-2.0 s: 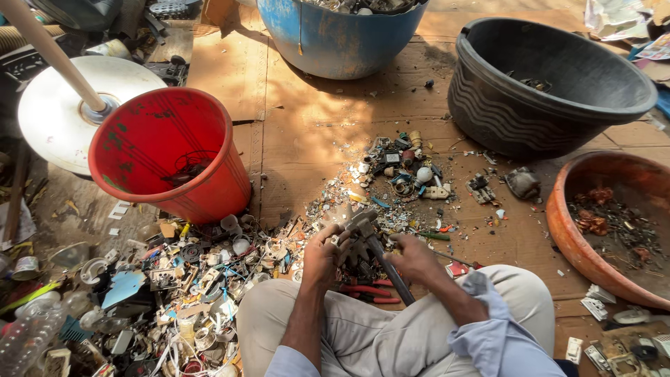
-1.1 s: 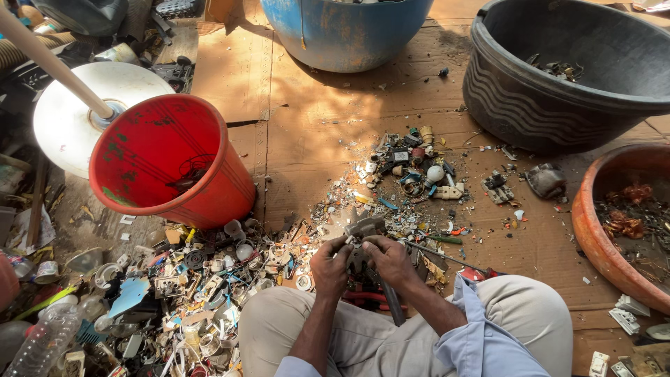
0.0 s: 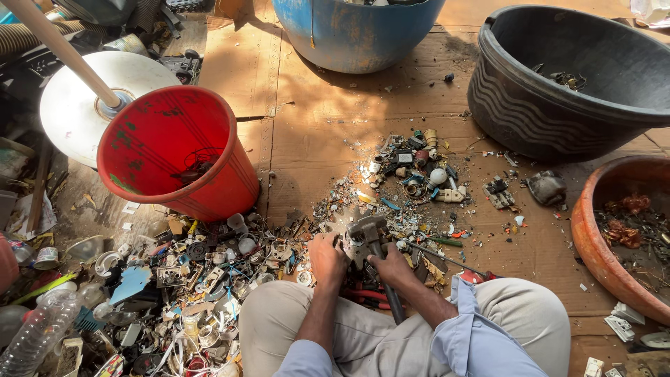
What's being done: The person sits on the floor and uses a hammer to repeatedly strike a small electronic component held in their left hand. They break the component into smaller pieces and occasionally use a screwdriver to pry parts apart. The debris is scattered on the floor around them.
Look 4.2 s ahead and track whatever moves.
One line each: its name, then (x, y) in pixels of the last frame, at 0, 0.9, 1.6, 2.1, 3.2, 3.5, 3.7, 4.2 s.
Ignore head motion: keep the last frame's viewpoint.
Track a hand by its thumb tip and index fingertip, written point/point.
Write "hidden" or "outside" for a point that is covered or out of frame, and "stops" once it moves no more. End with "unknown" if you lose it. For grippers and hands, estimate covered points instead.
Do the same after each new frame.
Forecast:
hammer with dark handle: (380, 260) (359, 246) (363, 242) (375, 243) (373, 272) stops
small electronic component: (344, 245) (340, 246) (341, 245) (335, 240) (357, 250) (360, 258) (361, 263) (368, 272)
left hand: (338, 243)/(338, 234) (333, 244)/(336, 243) (334, 246)/(334, 243) (332, 245)/(330, 236) (352, 252)/(353, 246) (357, 264)/(360, 257) (358, 269)/(360, 262) (364, 275)/(366, 266)
right hand: (370, 257)/(379, 254) (363, 260)/(369, 238) (362, 256)/(367, 233) (368, 248)/(375, 232) (366, 249)/(362, 243) (366, 254)/(359, 263) (367, 262)/(361, 269) (376, 267)/(369, 270)

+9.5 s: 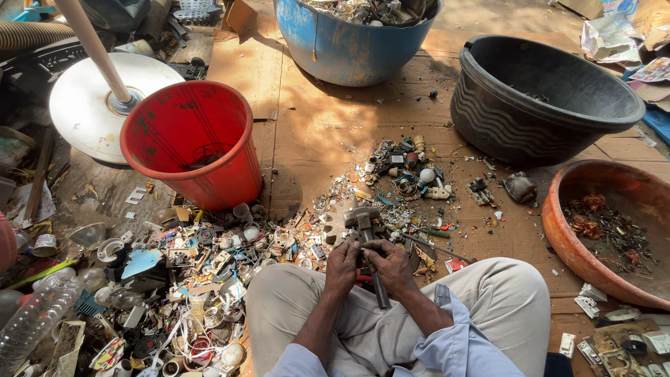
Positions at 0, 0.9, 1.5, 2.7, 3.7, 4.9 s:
left hand: (357, 242)/(363, 251) (359, 245)/(363, 254) (356, 244)/(363, 253) (356, 245)/(363, 252) (352, 243)/(358, 253) (338, 234)/(345, 231)
right hand: (366, 252)/(364, 247) (369, 247)/(366, 250) (367, 250)/(365, 250) (366, 250)/(363, 248) (416, 223)/(409, 228) (435, 231)/(439, 236)

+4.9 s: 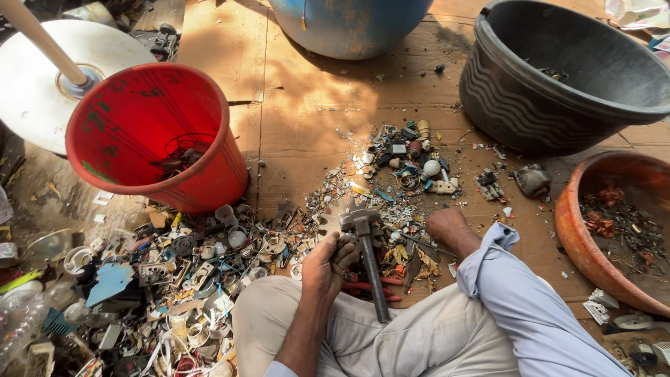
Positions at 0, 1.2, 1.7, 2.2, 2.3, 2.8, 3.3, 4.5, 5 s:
small electronic component: (341, 243) (351, 255) (350, 253) (355, 256) (355, 256) (355, 260) (365, 268) (364, 266) (354, 262)
green-handled screwdriver: hidden (376, 269) (376, 267) (375, 265) (374, 265) (382, 264) (392, 259) (385, 262) (385, 268)
left hand: (331, 238)/(338, 234) (349, 252)/(355, 247) (344, 248)/(353, 244) (350, 253)/(358, 251) (348, 251)/(356, 249) (343, 251)/(352, 248) (361, 259)/(365, 254) (369, 265)/(370, 262) (339, 246)/(364, 251)
right hand: (437, 226)/(440, 232) (379, 275)/(374, 268) (380, 275)/(375, 268) (368, 267)/(372, 258) (367, 270)/(368, 261) (371, 267)/(368, 261) (380, 258)/(378, 262) (374, 262)/(373, 267) (378, 267)/(377, 260)

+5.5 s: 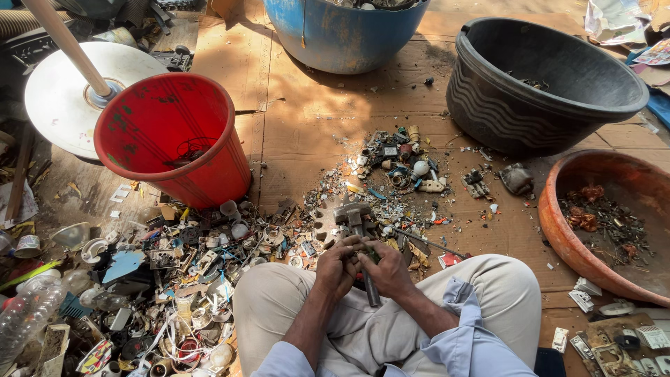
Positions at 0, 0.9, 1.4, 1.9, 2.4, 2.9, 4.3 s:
green-handled screwdriver: (370, 252) (397, 250) (532, 219) (538, 215) (402, 221) (355, 244) (380, 253)
left hand: (349, 245)/(359, 235) (340, 240)/(352, 239) (342, 239)/(349, 231) (324, 228)/(344, 227) (321, 227)/(341, 223) (327, 226)/(354, 229) (319, 225)/(324, 224)
right hand: (362, 255)/(363, 246) (392, 241)/(378, 234) (529, 202)/(537, 192) (533, 205)/(529, 200) (391, 222)/(385, 222) (361, 249)/(357, 241) (376, 260)/(375, 264)

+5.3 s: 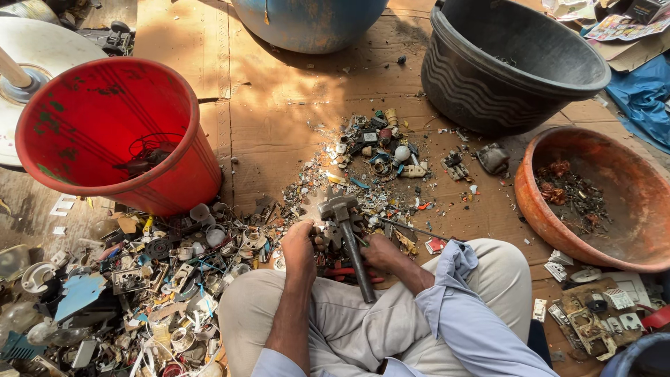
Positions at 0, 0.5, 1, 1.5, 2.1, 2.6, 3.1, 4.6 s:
small electronic component: hidden hidden hidden (298, 224) (306, 224) (305, 225) (303, 226) (343, 243)
green-handled screwdriver: (361, 240) (365, 232) (363, 182) (360, 149) (410, 119) (463, 87) hidden (373, 230)
small beige scrap piece: hidden hidden hidden hidden (340, 165) (441, 68) hidden hidden
left hand: (309, 221)/(314, 222) (309, 224)/(313, 226) (288, 221)/(276, 214) (305, 217)/(301, 214) (315, 217)/(312, 217) (315, 216)/(313, 217) (313, 218)/(311, 221) (342, 240)/(342, 232)
right hand: (363, 250)/(366, 239) (366, 240)/(369, 239) (361, 186)/(362, 183) (353, 151)/(348, 151) (341, 168)/(339, 159) (444, 81)/(439, 85) (338, 154)/(335, 149) (362, 231)/(364, 234)

